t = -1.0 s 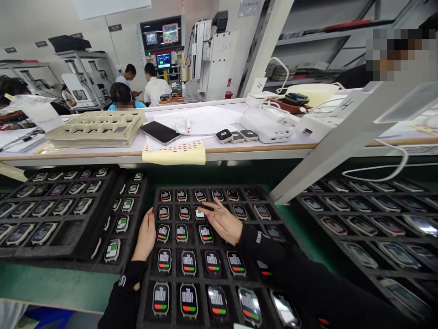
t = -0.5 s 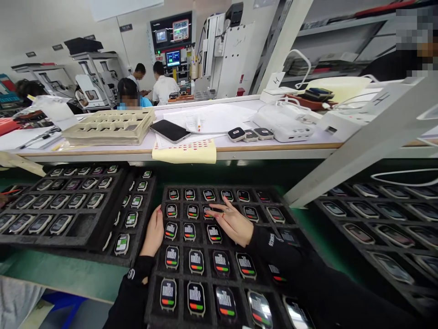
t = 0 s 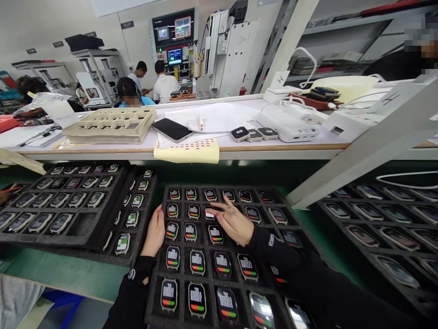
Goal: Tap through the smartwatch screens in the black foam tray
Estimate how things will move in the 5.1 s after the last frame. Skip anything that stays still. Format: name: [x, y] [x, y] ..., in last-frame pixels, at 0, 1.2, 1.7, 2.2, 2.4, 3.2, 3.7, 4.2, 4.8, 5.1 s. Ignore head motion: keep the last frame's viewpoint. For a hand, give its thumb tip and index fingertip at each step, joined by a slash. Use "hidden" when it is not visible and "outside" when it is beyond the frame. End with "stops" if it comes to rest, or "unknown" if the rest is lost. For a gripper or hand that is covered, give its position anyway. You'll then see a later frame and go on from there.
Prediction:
black foam tray of smartwatches labeled 030: [227, 235] [229, 236] [227, 235] [217, 210] stops
left hand: [161, 209]/[164, 204] [157, 237]/[160, 226] [152, 277]/[152, 257] [149, 245]/[153, 230] [150, 245]/[153, 231] [165, 252]/[154, 230] [166, 252]/[154, 229] [161, 246]/[154, 229] [157, 240]/[154, 228] [157, 239]/[154, 227]

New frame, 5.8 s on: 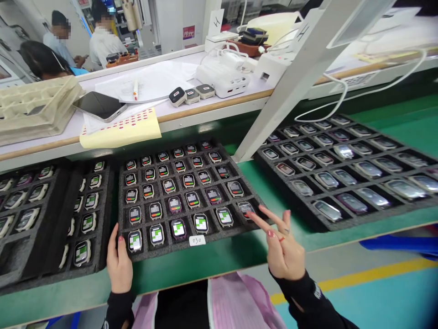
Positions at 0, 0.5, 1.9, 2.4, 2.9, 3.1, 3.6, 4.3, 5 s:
left hand: [120, 237]/[117, 225] [120, 237]/[117, 225] [120, 237]/[118, 225] [120, 240]/[117, 227] [134, 238]/[133, 223] [134, 237]/[133, 224] [136, 238]/[136, 225] [137, 238]/[134, 222] [138, 236]/[135, 221]
right hand: [270, 234]/[253, 215] [270, 219]/[252, 202] [233, 209]/[218, 197] [229, 211]/[214, 200] [185, 222]/[174, 216] [181, 223]/[168, 214] [174, 224]/[166, 218] [179, 220]/[166, 205] [195, 219]/[184, 207]

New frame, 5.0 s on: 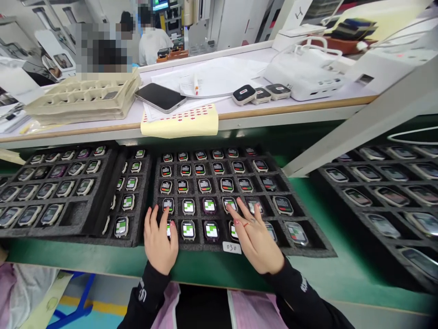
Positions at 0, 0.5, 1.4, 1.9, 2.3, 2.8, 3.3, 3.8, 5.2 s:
black foam tray of smartwatches labeled 030: [216, 186] [216, 186] [216, 186] [215, 184] [220, 203] stops
left hand: [170, 223]/[169, 208] [170, 222]/[165, 205] [171, 219]/[162, 203] [160, 214]/[149, 204] [157, 235]/[145, 221] [153, 216]/[151, 206] [153, 217]/[151, 206] [156, 219]/[152, 206] [159, 222]/[156, 204]
right hand: [237, 222]/[223, 208] [262, 221]/[248, 203] [306, 216]/[297, 201] [309, 203]/[307, 200] [331, 236]/[320, 227] [304, 221]/[285, 204] [283, 224]/[265, 203] [258, 222]/[241, 204] [186, 223]/[180, 210]

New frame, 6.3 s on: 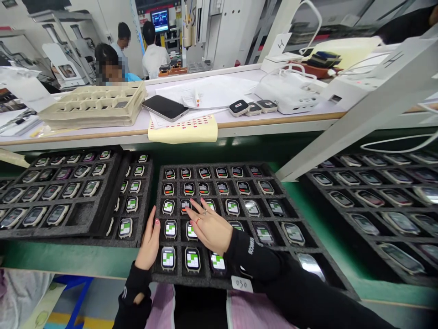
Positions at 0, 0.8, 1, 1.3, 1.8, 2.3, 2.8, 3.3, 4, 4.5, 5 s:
right hand: [192, 223]/[185, 211] [289, 192]/[271, 186] [291, 191]/[272, 182] [284, 191]/[268, 184] [255, 196]/[242, 189] [233, 196]/[223, 195] [211, 197]/[202, 193] [194, 198]/[185, 194] [174, 199]/[167, 193] [174, 181]/[169, 178] [186, 184]/[183, 183]

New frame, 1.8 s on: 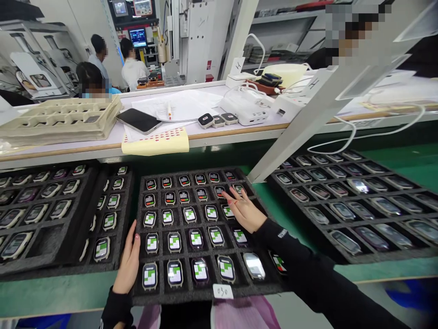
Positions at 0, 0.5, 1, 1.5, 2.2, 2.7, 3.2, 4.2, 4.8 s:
right hand: [230, 201]/[219, 195] [211, 203]/[203, 202] [190, 206]/[183, 202] [174, 209]/[166, 205] [155, 211]/[149, 206] [155, 193]/[151, 189] [167, 195]/[165, 194] [190, 180]/[184, 183] [188, 187]/[183, 184]

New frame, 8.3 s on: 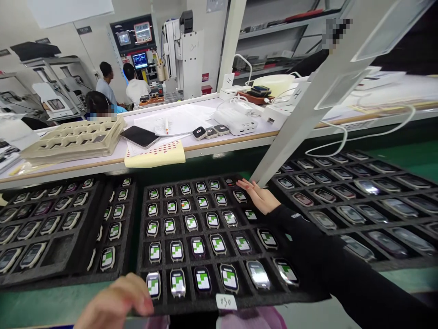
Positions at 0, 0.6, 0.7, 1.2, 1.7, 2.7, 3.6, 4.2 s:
black foam tray of smartwatches labeled 030: [202, 221] [200, 220] [202, 220] [202, 220] [202, 220] [202, 222] [196, 209] [196, 209]
left hand: [76, 313]/[114, 260] [137, 273]/[134, 259] [137, 273]/[134, 260] [137, 277]/[136, 265] [135, 282]/[137, 271] [135, 287]/[139, 272] [155, 256]/[147, 245] [158, 272]/[154, 250]
right hand: [244, 186]/[232, 183] [239, 185]/[229, 181] [241, 185]/[231, 179] [253, 188]/[242, 185] [242, 186]/[233, 180] [272, 221]/[269, 224] [272, 238]/[278, 251] [264, 237]/[269, 248]

